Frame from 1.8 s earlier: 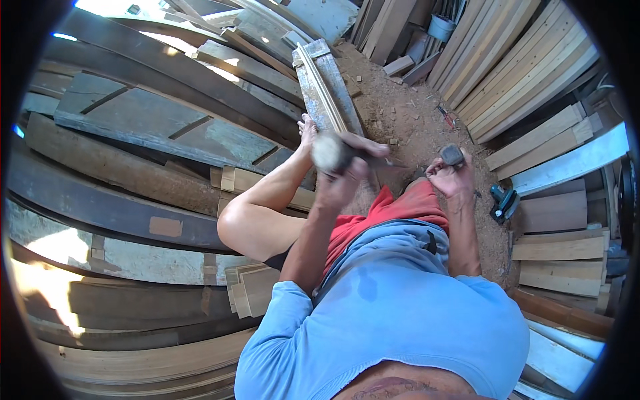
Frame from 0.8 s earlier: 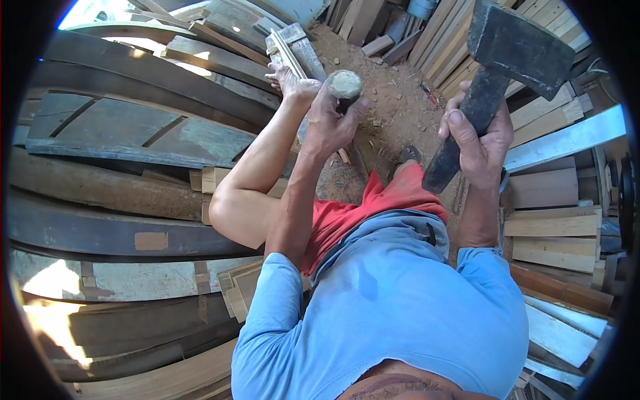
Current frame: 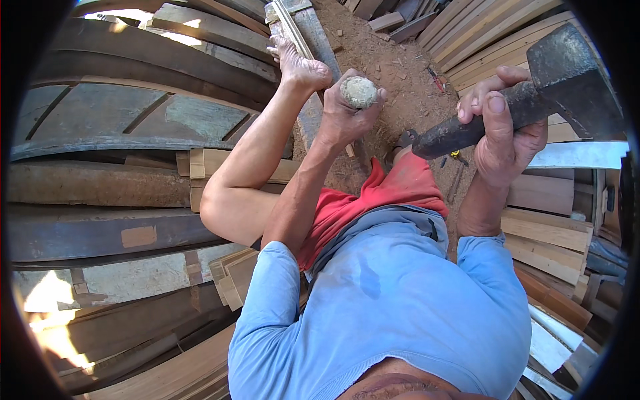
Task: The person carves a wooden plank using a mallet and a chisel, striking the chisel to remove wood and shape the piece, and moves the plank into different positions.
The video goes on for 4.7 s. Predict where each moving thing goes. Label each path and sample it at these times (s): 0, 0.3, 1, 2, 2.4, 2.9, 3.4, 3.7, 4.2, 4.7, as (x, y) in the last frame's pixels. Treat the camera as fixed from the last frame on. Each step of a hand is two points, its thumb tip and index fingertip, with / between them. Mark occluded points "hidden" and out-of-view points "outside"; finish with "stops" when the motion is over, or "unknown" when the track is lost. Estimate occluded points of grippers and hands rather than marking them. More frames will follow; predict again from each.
dark hatchet-shaped mallet: (540, 98) (538, 97) (529, 98) (514, 96) (526, 102) (519, 100) (434, 84) (378, 109) (484, 81) (528, 95)
chisel with worn round end: (357, 94) (354, 92) (356, 119) (358, 94) (354, 90) (351, 104) (341, 114) (335, 133) (373, 106) (359, 92)
left hand: (384, 94)/(371, 95) (380, 93)/(368, 95) (382, 117)/(370, 114) (385, 94)/(374, 93) (379, 92)/(368, 91) (376, 100)/(365, 97) (368, 114)/(358, 109) (358, 125)/(355, 114) (397, 110)/(386, 106) (383, 96)/(374, 94)
right hand: (494, 99)/(502, 67) (496, 99)/(501, 68) (485, 97)/(492, 69) (461, 105)/(472, 96) (477, 107)/(486, 89) (471, 99)/(481, 82) (419, 117)/(423, 100) (392, 128)/(392, 106) (449, 94)/(453, 92) (484, 98)/(487, 93)

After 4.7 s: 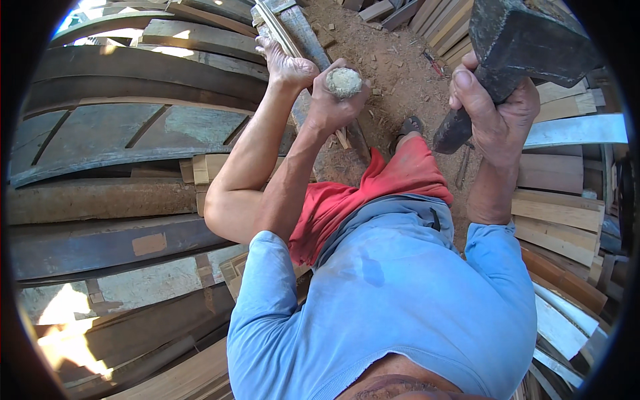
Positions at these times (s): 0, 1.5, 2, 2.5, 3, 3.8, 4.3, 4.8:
dark hatchet-shaped mallet: (510, 62) (417, 54) (387, 60) (384, 66) (511, 72) (406, 71) (389, 83) (361, 86)
chisel with worn round end: (343, 84) (326, 114) (322, 128) (333, 105) (345, 82) (353, 103) (348, 113) (328, 128)
left hand: (368, 85)/(358, 84) (352, 109)/(343, 108) (348, 120)/(343, 116) (377, 90)/(372, 78) (372, 81)/(361, 79) (373, 104)/(370, 95) (374, 111)/(366, 106) (356, 126)/(352, 122)
right hand: (461, 71)/(465, 65) (389, 88)/(392, 74) (370, 107)/(375, 82) (384, 110)/(384, 89) (466, 81)/(469, 76) (405, 106)/(411, 96) (404, 109)/(404, 94) (381, 117)/(386, 99)

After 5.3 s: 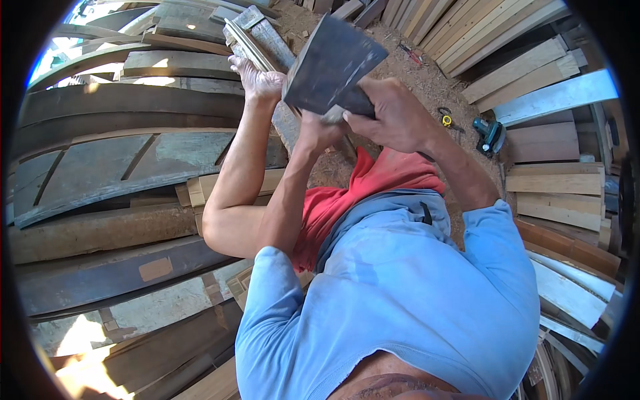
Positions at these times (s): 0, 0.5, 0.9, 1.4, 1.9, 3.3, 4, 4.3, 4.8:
dark hatchet-shaped mallet: (342, 80) (466, 62) (453, 55) (353, 68) (316, 116) (331, 107) (337, 96) (377, 53) (363, 59)
chisel with worn round end: (333, 116) (317, 92) (323, 96) (305, 120) (298, 149) (310, 137) (327, 125) (309, 116) (315, 123)
left hand: (347, 114)/(340, 94) (343, 88)/(333, 88) (345, 94)/(337, 93) (330, 117)/(324, 113) (322, 126)/(322, 113) (334, 128)/(329, 114) (346, 116)/(340, 105) (336, 111)/(328, 110) (336, 122)/(332, 114)
right hand: (352, 120)/(352, 101) (423, 70)/(421, 59) (398, 73)/(394, 61) (349, 96)/(351, 85) (334, 126)/(334, 112) (343, 123)/(346, 109) (353, 107)/(352, 93) (358, 91)/(360, 85) (347, 100)/(352, 86)

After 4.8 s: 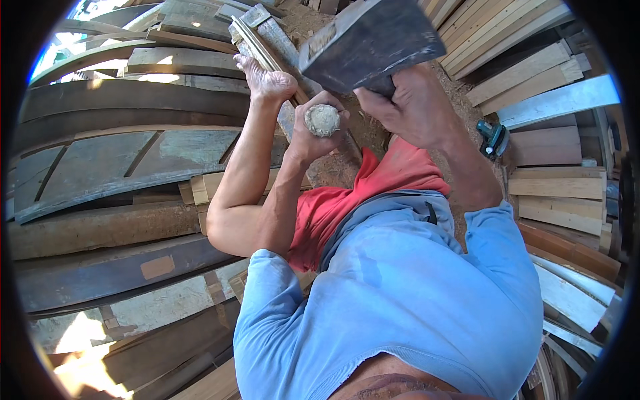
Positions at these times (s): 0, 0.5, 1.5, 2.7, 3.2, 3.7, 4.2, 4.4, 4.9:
dark hatchet-shaped mallet: (375, 58) (360, 57) (332, 92) (392, 111) (380, 112) (386, 112) (386, 112) (370, 104) (222, 119)
chisel with worn round end: (323, 121) (303, 129) (306, 135) (271, 105) (267, 141) (269, 141) (266, 144) (263, 151) (266, 146)
left hand: (345, 120)/(340, 112) (330, 125)/(328, 121) (331, 123)/(325, 117) (289, 108)/(270, 97) (284, 128)/(274, 128) (288, 130)/(278, 127) (281, 133)/(272, 130) (278, 139)/(268, 136) (283, 134)/(278, 129)
right hand: (359, 98)/(363, 84) (343, 108)/(341, 92) (350, 116)/(354, 101) (369, 131)/(375, 134) (359, 132)/(366, 136) (364, 130)/(371, 134) (364, 132)/(369, 134) (346, 130)/(350, 123) (254, 133)/(256, 112)

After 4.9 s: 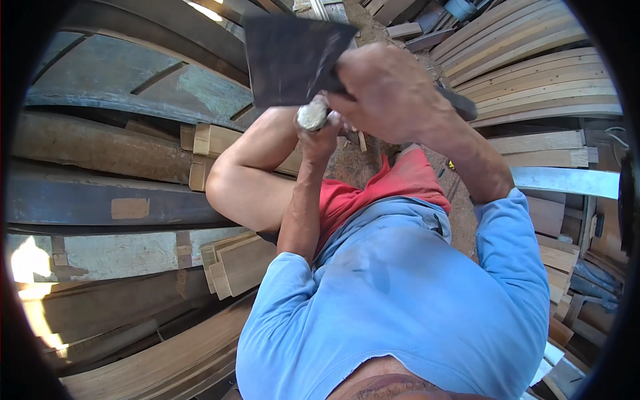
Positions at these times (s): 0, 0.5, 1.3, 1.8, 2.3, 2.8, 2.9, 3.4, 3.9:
dark hatchet-shaped mallet: (308, 66) (388, 84) (341, 94) (337, 112) (440, 105) (496, 113) (499, 111) (432, 101) (473, 95)
chisel with worn round end: (314, 117) (330, 110) (332, 127) (339, 111) (346, 94) (382, 91) (381, 92) (376, 105) (364, 73)
left hand: (337, 112)/(334, 105) (354, 109)/(350, 101) (345, 113)/(342, 106) (351, 118)/(343, 106) (363, 104)/(355, 80) (412, 94)/(397, 88) (408, 95)/(395, 91) (399, 115)/(398, 103) (383, 85)/(376, 71)
right hand: (337, 96)/(347, 78) (393, 116)/(395, 106) (358, 119)/(367, 104) (360, 120)/(359, 108) (418, 123)/(416, 116) (466, 116)/(468, 122) (470, 115)/(471, 124) (429, 120)/(437, 116) (445, 113)/(444, 106)

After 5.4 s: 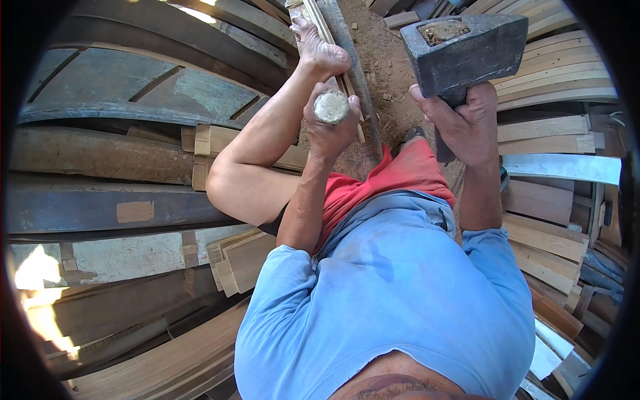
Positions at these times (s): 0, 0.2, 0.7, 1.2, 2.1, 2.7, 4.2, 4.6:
dark hatchet-shaped mallet: (460, 68) (465, 63) (431, 47) (376, 53) (397, 54) (369, 80) (456, 120) (456, 116)
chisel with worn round end: (331, 108) (322, 97) (334, 101) (342, 94) (328, 88) hidden (441, 150) (437, 149)
light grooved wooden plank: (341, 76) (341, 76) (341, 76) (341, 76) (341, 76) (341, 76) (325, 59) (335, 69)
left hand: (352, 101)/(340, 96) (347, 93)/(335, 88) (359, 93)/(348, 88) (365, 88)/(357, 78) (355, 86)/(344, 80) (362, 99)/(354, 84) (353, 125)/(346, 117) (356, 142)/(348, 138)
right hand: (414, 88)/(422, 93) (413, 84)/(417, 83) (384, 84)/(382, 65) (384, 88)/(388, 75) (378, 98)/(376, 83) (377, 116)/(381, 97) (441, 130)/(436, 129) (436, 127)/(435, 126)

